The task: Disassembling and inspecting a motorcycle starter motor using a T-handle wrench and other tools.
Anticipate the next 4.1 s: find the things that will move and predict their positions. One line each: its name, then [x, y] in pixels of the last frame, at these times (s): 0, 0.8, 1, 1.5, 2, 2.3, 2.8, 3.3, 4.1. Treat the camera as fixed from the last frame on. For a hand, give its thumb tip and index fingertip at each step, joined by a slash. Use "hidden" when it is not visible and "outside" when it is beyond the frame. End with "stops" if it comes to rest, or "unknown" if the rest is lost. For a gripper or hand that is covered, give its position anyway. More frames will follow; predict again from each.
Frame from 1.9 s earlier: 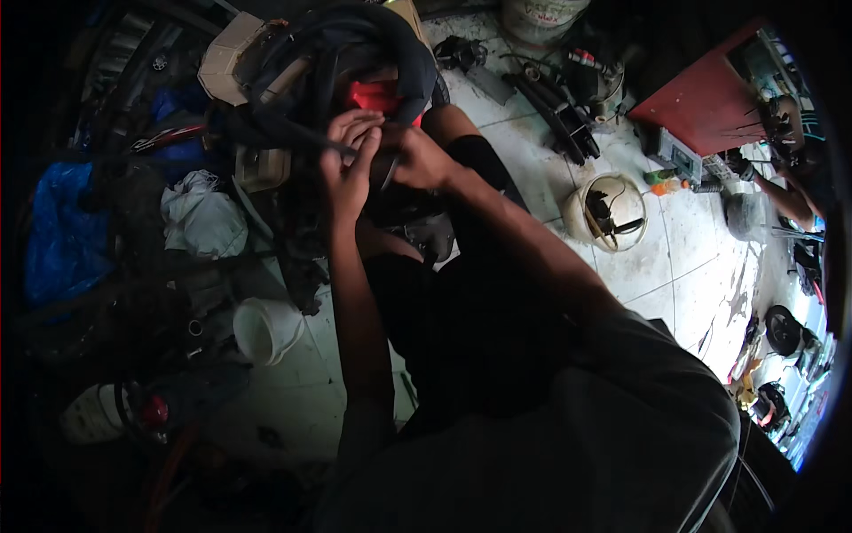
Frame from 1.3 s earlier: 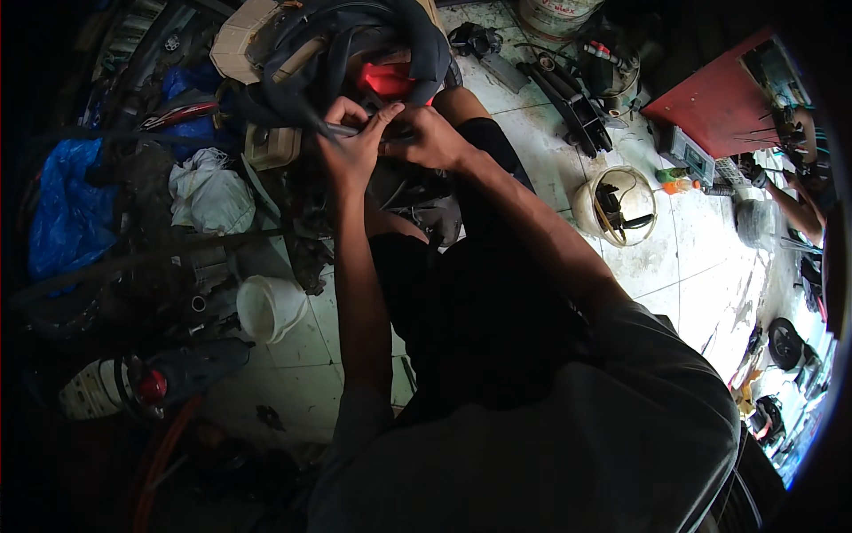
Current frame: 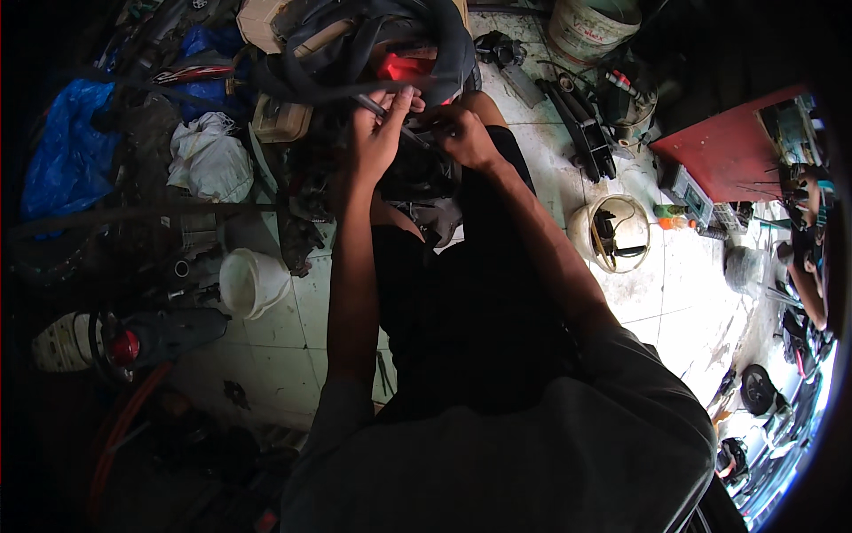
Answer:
T-handle wrench: [373, 107] [287, 145] [264, 181] [292, 209] [333, 194] [342, 219] [349, 220] [341, 214] [342, 216]
left hand: [411, 88]/[417, 91] [303, 115]/[343, 127] [274, 153]/[316, 159] [301, 195]/[331, 205] [337, 184]/[355, 195] [347, 214]/[365, 219] [357, 225]/[362, 224] [350, 221]/[351, 217] [349, 216]/[348, 220]
right hand: [438, 134]/[425, 119] [434, 151]/[431, 140] [439, 148]/[430, 135] [430, 108]/[416, 99] [405, 170]/[411, 159] [414, 175]/[417, 157] [404, 183]/[409, 175] [390, 184]/[398, 178] [397, 180]/[400, 176]

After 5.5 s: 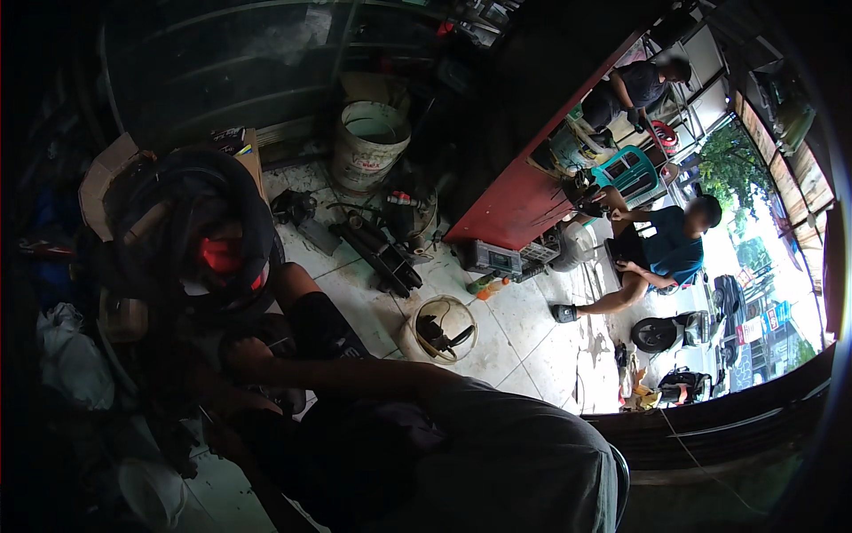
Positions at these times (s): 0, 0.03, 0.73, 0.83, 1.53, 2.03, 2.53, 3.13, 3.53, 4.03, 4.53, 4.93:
T-handle wrench: [208, 417] [207, 417] [203, 417] [210, 412] [214, 407] [210, 402] [219, 394] [218, 396] [218, 393] [217, 391] [220, 383] [221, 382]
long thin bolt: hidden hidden hidden hidden [202, 340] [294, 371] [260, 418] hidden hidden hidden hidden hidden
left hand: [208, 413]/[213, 416] [208, 414]/[213, 416] [214, 412]/[214, 409] [218, 404]/[219, 404] [216, 406]/[227, 406] [215, 402]/[233, 399] [224, 395]/[246, 390] [228, 397]/[246, 400] [226, 392]/[246, 396] [225, 389]/[245, 394] [229, 382]/[250, 387] [230, 384]/[252, 389]
right hand: [237, 375]/[237, 366] [236, 375]/[237, 365] [241, 368]/[243, 355] [250, 357]/[247, 345] [203, 303]/[206, 299] [231, 324]/[242, 334] [222, 362]/[219, 359] [264, 351]/[232, 326] [272, 355]/[234, 328] stops

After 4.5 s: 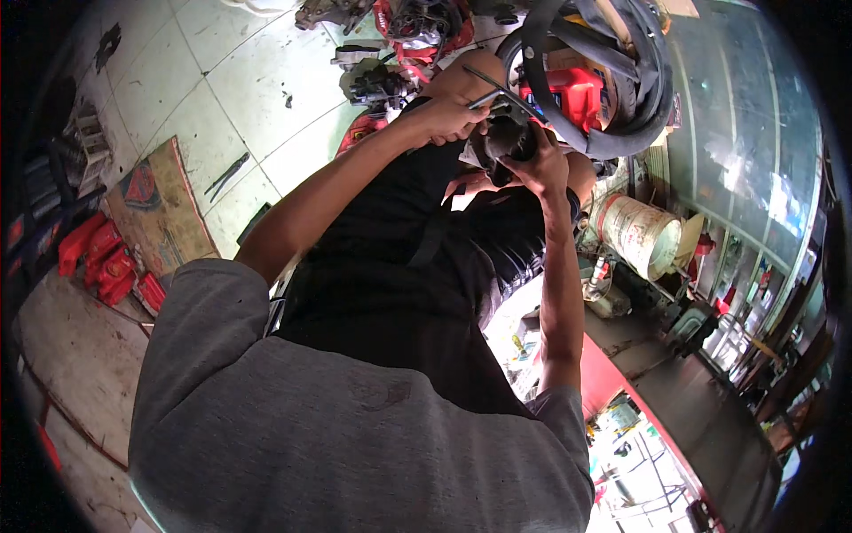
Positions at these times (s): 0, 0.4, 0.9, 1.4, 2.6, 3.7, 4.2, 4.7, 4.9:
T-handle wrench: [486, 99] [506, 112] [511, 127] [511, 119] [519, 160] [473, 154] stops
long thin bolt: hidden hidden hidden [436, 165] [521, 184] hidden hidden hidden hidden
long thin bolt: hidden hidden hidden hidden [532, 183] [507, 172] [526, 175] [532, 195] [531, 195]
left hand: [492, 113]/[479, 135] [506, 126]/[494, 149] [519, 145]/[504, 167] [515, 136]/[503, 158] [536, 163]/[540, 177] [489, 145]/[493, 154] [483, 143]/[481, 161] [493, 130]/[488, 153] [494, 130]/[501, 142]
right hand: [506, 160]/[532, 122] [504, 157]/[526, 121] [498, 158]/[518, 126] [531, 156]/[542, 139] [530, 198]/[527, 188] [510, 172]/[498, 169] [522, 186]/[509, 183] [524, 205]/[516, 203] [524, 203]/[518, 198]

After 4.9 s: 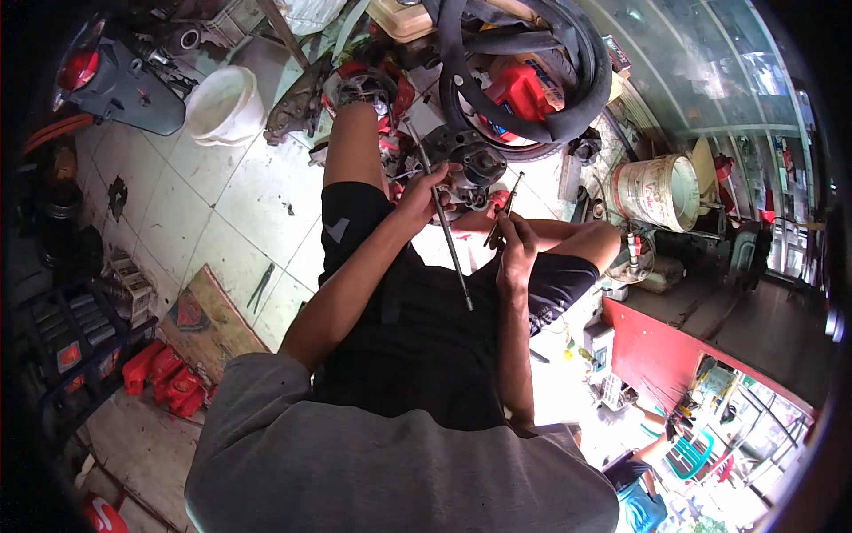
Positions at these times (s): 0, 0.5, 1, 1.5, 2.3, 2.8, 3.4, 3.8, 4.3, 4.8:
T-handle wrench: [437, 200] [452, 175] [451, 188] [454, 191] [455, 193] [469, 181] [494, 208] [473, 206] [458, 224] [492, 282]
long thin bolt: hidden hidden hidden [448, 216] [447, 217] [470, 227] [528, 215] [503, 227] [481, 239] [520, 277]
long thin bolt: [507, 205] [489, 203] [524, 210] [558, 227] [539, 211] [534, 226] [574, 262] [546, 279] [538, 288] [562, 281]
left hand: [446, 165]/[460, 172] [473, 169]/[485, 173] [462, 159]/[478, 174] [460, 164]/[475, 186] [466, 169]/[476, 190] [488, 179]/[506, 200] [535, 217]/[542, 246] [490, 226]/[529, 248] [497, 265]/[513, 267] [532, 290]/[500, 307]
right hand: [504, 216]/[498, 214] [482, 201]/[485, 198] [528, 196]/[524, 178] [581, 207]/[584, 171] [564, 213]/[569, 205] [581, 220]/[584, 207] [602, 236]/[601, 216] [574, 256]/[581, 221] [544, 282]/[561, 255] [546, 287]/[566, 259]

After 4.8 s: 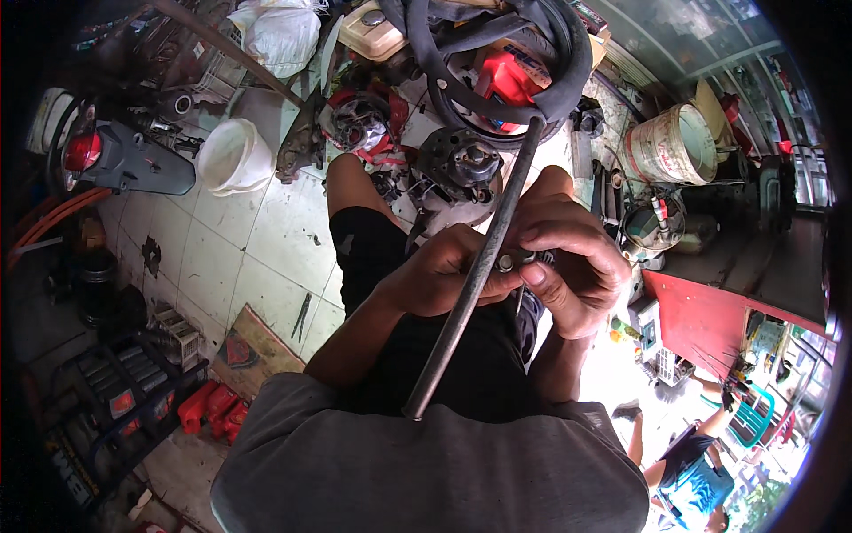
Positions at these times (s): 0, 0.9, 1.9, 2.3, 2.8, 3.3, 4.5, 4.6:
T-handle wrench: [477, 273] [408, 170] [437, 187] [547, 173] [546, 199] [579, 186] [644, 199] [643, 200]
long thin bolt: [505, 264] [422, 192] [430, 220] [444, 197] [487, 222] [488, 237] [404, 201] [400, 198]
long thin bolt: [535, 259] [466, 200] [491, 208] [501, 211] [509, 219] [516, 237] [523, 211] [518, 208]
left hand: [518, 275]/[490, 298] [421, 165]/[456, 181] [394, 172]/[435, 158] [462, 178]/[481, 194] [505, 226]/[493, 246] [512, 253]/[500, 257] [457, 222]/[465, 196] [452, 216]/[461, 193]
right hand: [520, 269]/[533, 235] [473, 242]/[456, 246] [471, 258]/[461, 245] [540, 241]/[537, 246] [525, 237]/[522, 230] [540, 221]/[537, 218] [601, 225]/[594, 206] [596, 228]/[591, 209]

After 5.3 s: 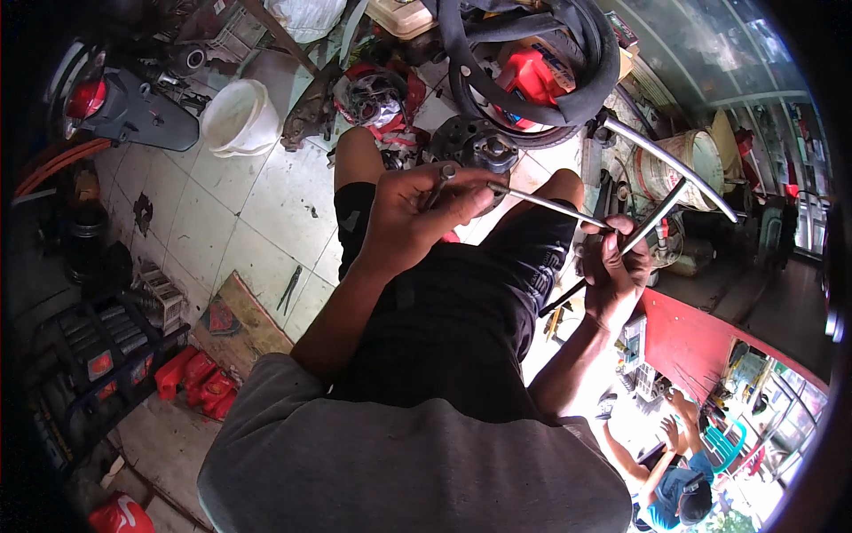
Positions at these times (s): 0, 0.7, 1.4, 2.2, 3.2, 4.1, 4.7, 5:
T-handle wrench: [658, 216] [641, 218] [577, 196] [549, 176] [541, 181] [514, 190] [525, 198] [523, 198]
long thin bolt: [441, 184] [468, 166] [452, 203] [436, 206] [438, 207] hidden hidden hidden
long thin bolt: [549, 204] [547, 187] [496, 196] [437, 187] [437, 191] [453, 144] [460, 122] hidden
left hand: [478, 198]/[487, 180] [464, 174]/[482, 156] [448, 148]/[468, 162] [434, 159]/[448, 171] [440, 164]/[451, 170] [445, 132]/[444, 131] [455, 124]/[456, 120] [450, 121]/[451, 122]
right hand: [613, 235]/[610, 219] [601, 243]/[599, 223] [548, 230]/[541, 213] [549, 200]/[553, 185] [541, 205]/[546, 193] [522, 213]/[524, 205] [532, 220]/[531, 213] [529, 218]/[529, 211]

